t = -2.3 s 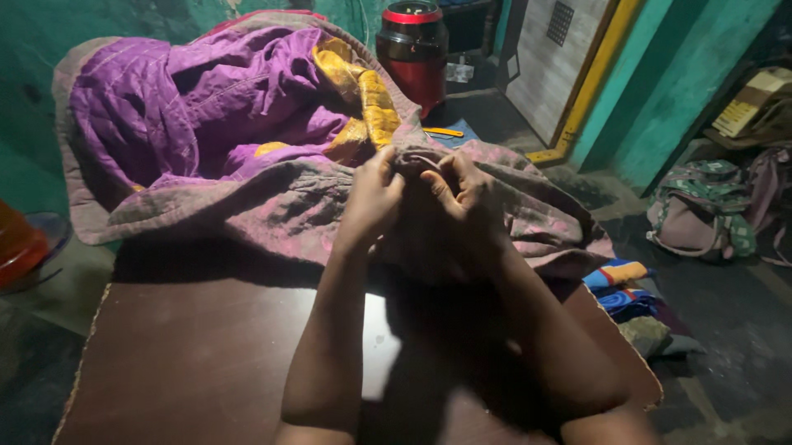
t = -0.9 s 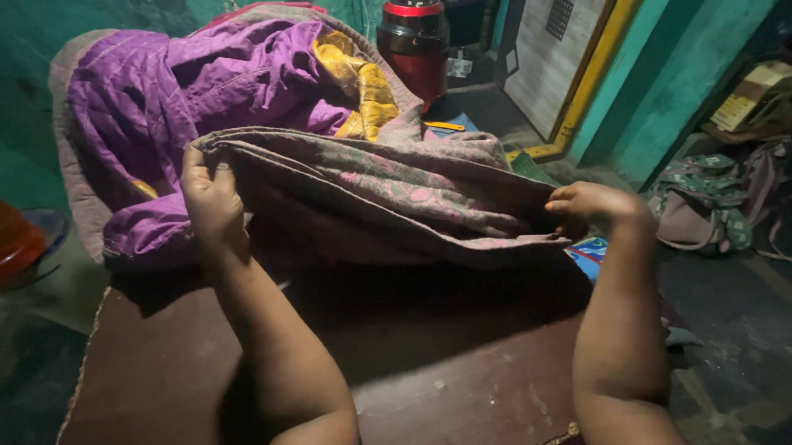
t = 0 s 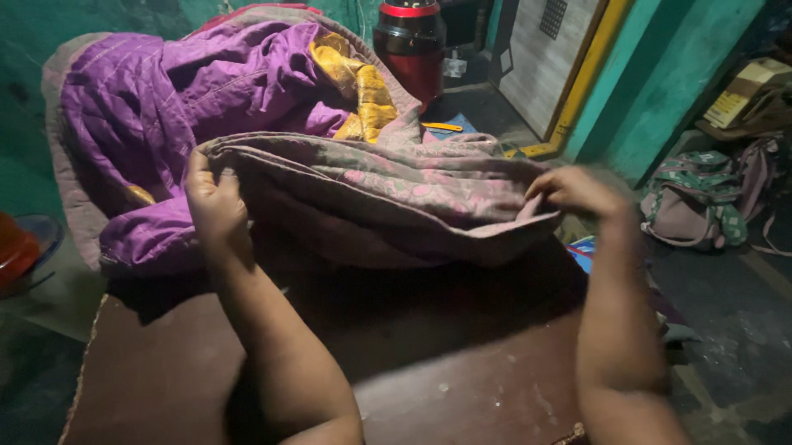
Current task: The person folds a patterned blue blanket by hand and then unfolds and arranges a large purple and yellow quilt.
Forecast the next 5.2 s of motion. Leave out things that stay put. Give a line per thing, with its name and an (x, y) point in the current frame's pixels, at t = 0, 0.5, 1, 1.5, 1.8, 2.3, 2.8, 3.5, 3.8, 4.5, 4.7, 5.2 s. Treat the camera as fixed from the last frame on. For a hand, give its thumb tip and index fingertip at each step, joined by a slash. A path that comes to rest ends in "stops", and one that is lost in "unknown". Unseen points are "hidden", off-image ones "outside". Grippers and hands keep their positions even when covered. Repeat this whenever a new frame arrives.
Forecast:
purple and yellow quilt with grey-pink backing: (297, 161) (301, 156) (294, 160) (293, 159) (309, 159) (298, 160) (315, 172) (287, 169) (321, 183) (314, 172) (319, 171) (321, 207)
left hand: (233, 157)/(231, 141) (212, 167)/(210, 154) (227, 167)/(224, 155) (262, 198)/(243, 179) (258, 186)/(249, 165) (293, 203)/(286, 190) (416, 237)/(416, 223) (256, 175)/(245, 170) (400, 236)/(407, 228) (291, 119)/(284, 113) (296, 123)/(292, 120) (306, 201)/(305, 197)
right hand: (554, 205)/(529, 197) (597, 187)/(588, 170) (547, 233)/(542, 213) (548, 225)/(538, 220) (593, 168)/(585, 152) (478, 195)/(481, 185) (474, 205)/(469, 191) (472, 205)/(467, 189) (482, 200)/(475, 183) (482, 208)/(475, 195) (485, 209)/(474, 193) (481, 212)/(474, 204)

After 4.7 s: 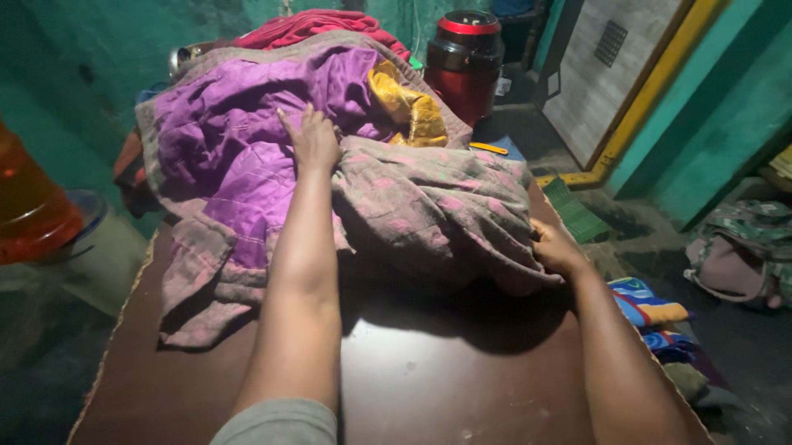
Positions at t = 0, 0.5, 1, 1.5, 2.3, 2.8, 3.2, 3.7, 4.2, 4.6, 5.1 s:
purple and yellow quilt with grey-pink backing: (353, 185) (350, 221) (369, 267) (375, 267) (379, 279) (370, 293) (352, 279) (373, 278) (362, 271) (371, 277) (368, 264)
maroon and orange patchwork quilt: (134, 171) (134, 171) (134, 171) (134, 171) (134, 171) (269, 203) (290, 172) (310, 142) (289, 123) (299, 153) (298, 125)
left hand: (337, 136)/(334, 132) (338, 216)/(337, 212) (415, 356)/(426, 328) (470, 306)/(455, 301) (470, 325)/(479, 304) (484, 316)/(486, 299) (487, 299)/(487, 287) (491, 316)/(493, 297) (487, 321)/(490, 295) (505, 314)/(511, 280) (496, 316)/(505, 283)
right hand: (517, 242)/(508, 224) (512, 245)/(505, 235) (541, 242)/(538, 231) (579, 158)/(587, 137) (479, 287)/(450, 269) (356, 213)/(324, 198) unknown

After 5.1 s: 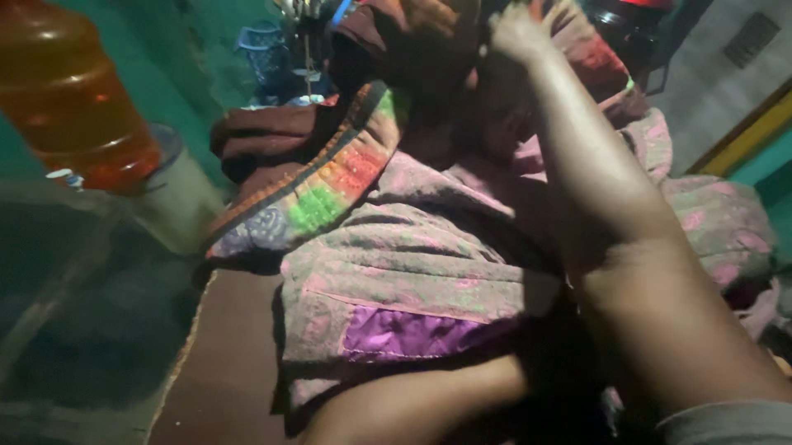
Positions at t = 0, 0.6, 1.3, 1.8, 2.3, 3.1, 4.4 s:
purple and yellow quilt with grey-pink backing: (458, 260) (489, 267) (511, 275) (532, 271) (491, 247) (456, 243) outside
maroon and orange patchwork quilt: (408, 93) (444, 110) stops
left hand: (604, 351)/(624, 318) (612, 345)/(615, 331) (576, 325)/(576, 315) (449, 216)/(457, 193) (270, 158)/(265, 137) (308, 159)/(310, 145) outside/(788, 241)
right hand: (478, 50)/(480, 48) (604, 134)/(594, 126) (718, 278)/(708, 247) (768, 296)/(738, 246) (692, 317)/(664, 298) (646, 312)/(615, 294) outside

